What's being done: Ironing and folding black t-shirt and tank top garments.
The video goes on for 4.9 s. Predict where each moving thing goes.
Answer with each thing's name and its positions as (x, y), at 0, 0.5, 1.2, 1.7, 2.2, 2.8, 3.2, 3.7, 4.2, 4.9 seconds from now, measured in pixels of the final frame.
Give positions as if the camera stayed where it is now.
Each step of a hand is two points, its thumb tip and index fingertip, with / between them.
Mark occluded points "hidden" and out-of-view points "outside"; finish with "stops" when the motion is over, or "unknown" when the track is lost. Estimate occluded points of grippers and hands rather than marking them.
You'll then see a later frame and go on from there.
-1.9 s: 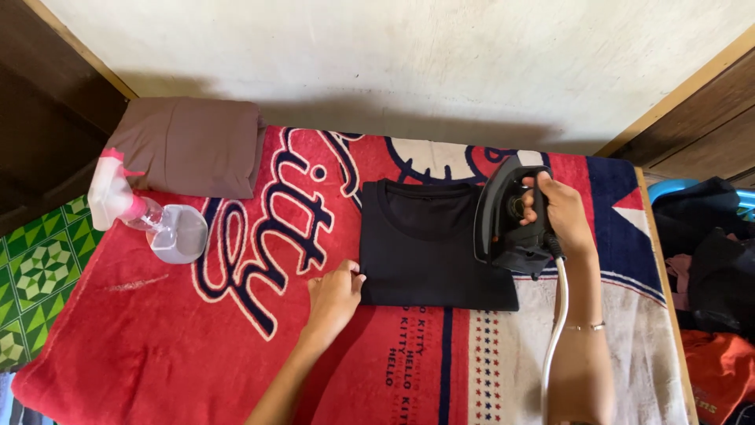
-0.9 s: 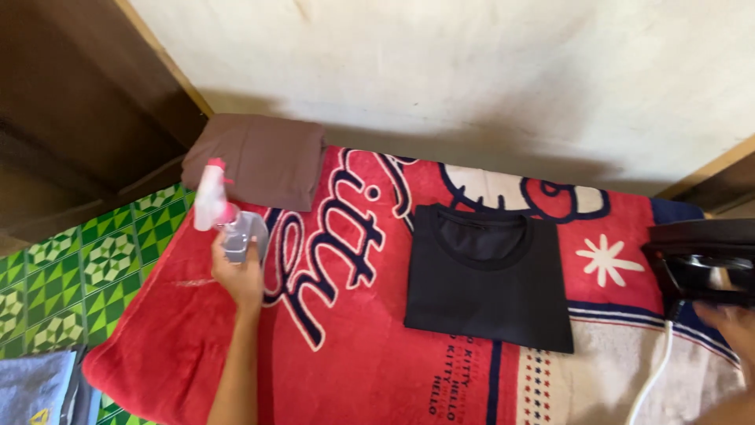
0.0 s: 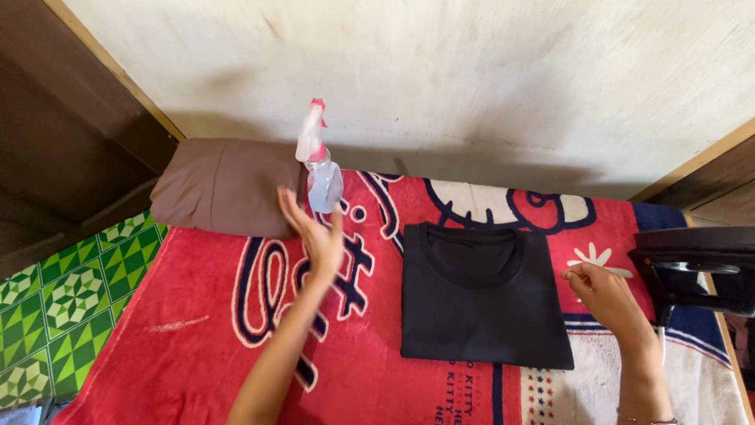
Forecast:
folded black t-shirt: (484, 295) (473, 295) (289, 328) (198, 173) (212, 165) stops
left hand: (339, 205)/(290, 188) (423, 298)/(386, 277) (217, 302)/(239, 263) (140, 178)/(145, 170) (160, 178)/(153, 161) (211, 156)/(198, 136) (267, 212)/(267, 207) (643, 296)/(646, 302) (722, 348)/(724, 356) outside
right hand: (567, 276)/(572, 279) (521, 303)/(558, 302) (369, 336)/(371, 271) (259, 173)/(258, 138) (262, 175)/(258, 139) (229, 181)/(227, 152) (353, 279)/(335, 246) (690, 346)/(684, 329) outside outside

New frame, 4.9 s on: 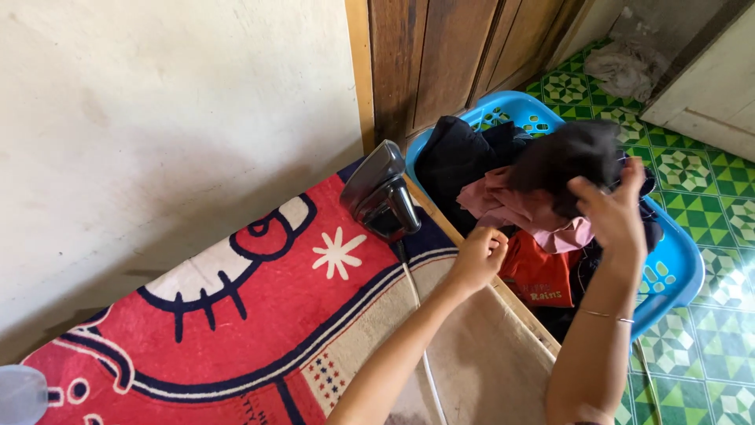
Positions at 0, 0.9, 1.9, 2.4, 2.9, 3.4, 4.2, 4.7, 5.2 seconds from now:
black tank top: (454, 159) (443, 167) (261, 294) (72, 377) outside outside outside outside outside
crumpled dark brown garment: (569, 163) (378, 201) stops
crumpled pink garment: (519, 210) (524, 199) (286, 330) stops
left hand: (505, 242)/(504, 239) (473, 184)/(463, 193) (107, 310)/(142, 320) (11, 382)/(40, 350) outside outside/(85, 411) outside outside outside
right hand: (586, 179)/(623, 159) (513, 229)/(527, 236) (359, 268)/(338, 276) (152, 395)/(130, 330) (201, 296)/(180, 264) (240, 324)/(250, 308) (202, 356)/(176, 319) outside (247, 249)/(250, 253)

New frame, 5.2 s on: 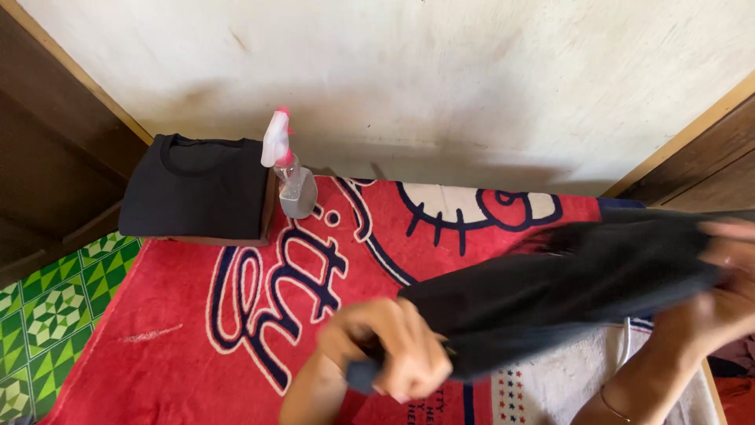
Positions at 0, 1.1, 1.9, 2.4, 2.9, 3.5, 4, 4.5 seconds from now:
black clothes iron: (677, 248) (677, 248) (677, 248) (677, 248) (655, 240) (482, 280) (380, 287) (373, 240)
black tank top: (549, 293) (419, 255) (460, 108) (442, 264) (422, 262) stops
left hand: (353, 377)/(384, 396) (339, 306)/(362, 298) (329, 32)/(321, 20) (324, 334)/(347, 314) (335, 295)/(328, 289) (339, 301)/(334, 293) (334, 319)/(330, 315) (332, 329)/(322, 327)
right hand: (704, 234)/(690, 237) (469, 283)/(484, 260) (613, 98)/(623, 83) (565, 331)/(567, 314) (643, 267)/(655, 267) (517, 262)/(494, 243) (390, 278)/(381, 265) (382, 222)/(396, 191)

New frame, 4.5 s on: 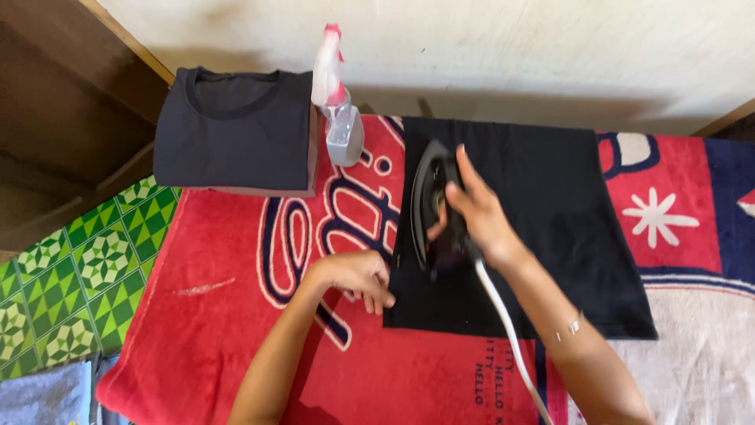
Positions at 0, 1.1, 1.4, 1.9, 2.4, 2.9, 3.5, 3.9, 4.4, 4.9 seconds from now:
black clothes iron: (439, 210) (433, 206) (429, 150) (441, 215) (468, 274) (459, 149) (494, 318) (497, 298) (506, 285) (633, 337)
left hand: (389, 307)/(377, 304) (380, 218)/(364, 191) (401, 239)/(383, 211) (401, 242)/(386, 218) (395, 238)/(397, 220) (410, 254)/(400, 214) (398, 248)/(397, 215) (399, 247)/(398, 217) (397, 249)/(397, 219) (400, 246)/(388, 216)
right hand: (450, 188)/(464, 150) (438, 185)/(446, 145) (433, 116)/(430, 88) (445, 183)/(444, 149) (462, 259)/(473, 216) (462, 109)/(464, 79) (482, 291)/(474, 240) (480, 273)/(474, 227) (487, 241)/(469, 200) (585, 302)/(568, 246)

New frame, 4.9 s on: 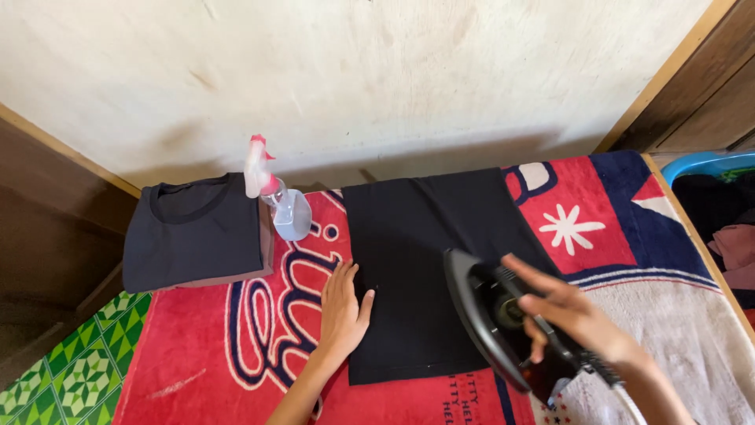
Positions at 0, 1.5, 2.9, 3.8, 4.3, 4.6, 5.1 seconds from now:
black clothes iron: (507, 321) (551, 304) (468, 312) (460, 215) (437, 194) (407, 195) (457, 187)
left hand: (368, 289)/(352, 264) (359, 285)/(349, 272) (351, 204)/(350, 193) (350, 206)/(347, 190) (344, 199)/(345, 191) (332, 196)/(327, 194) (370, 197)/(368, 197)
right hand: (521, 305)/(502, 260) (566, 280)/(556, 252) (477, 314)/(461, 283) (436, 210)/(460, 190) (408, 194)/(434, 170) (372, 193)/(400, 173) (414, 183)/(451, 165)

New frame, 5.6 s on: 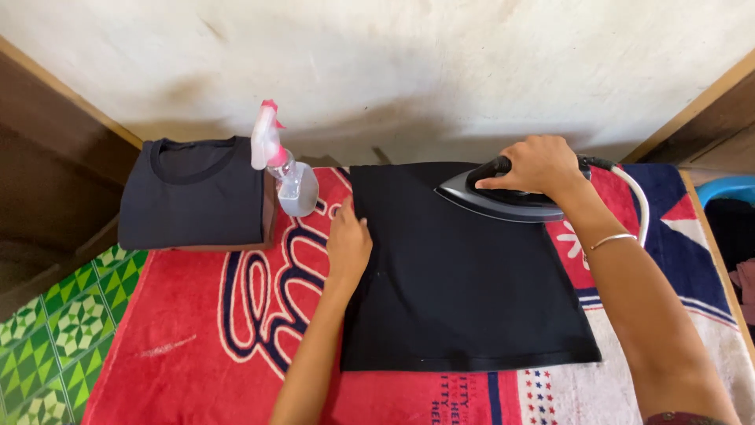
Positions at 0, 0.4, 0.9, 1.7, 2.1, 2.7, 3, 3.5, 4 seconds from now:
black clothes iron: (510, 192) (482, 202) (433, 228) (515, 238) (517, 258) (437, 284) (429, 310) (502, 261) (523, 318)
left hand: (363, 220)/(346, 197) (362, 263)/(354, 245) (360, 262)/(350, 245) (361, 265)/(347, 251) (355, 308)/(351, 279) (349, 316)/(348, 296) (342, 314)/(343, 298) (361, 322)/(341, 296) (353, 321)/(339, 311)
right hand: (477, 189)/(512, 175) (445, 199)/(480, 183) (393, 229)/(425, 205) (487, 237)/(521, 218) (486, 259)/(522, 241) (407, 292)/(434, 263) (402, 327)/(434, 297) (466, 258)/(495, 235) (507, 334)/(526, 299)

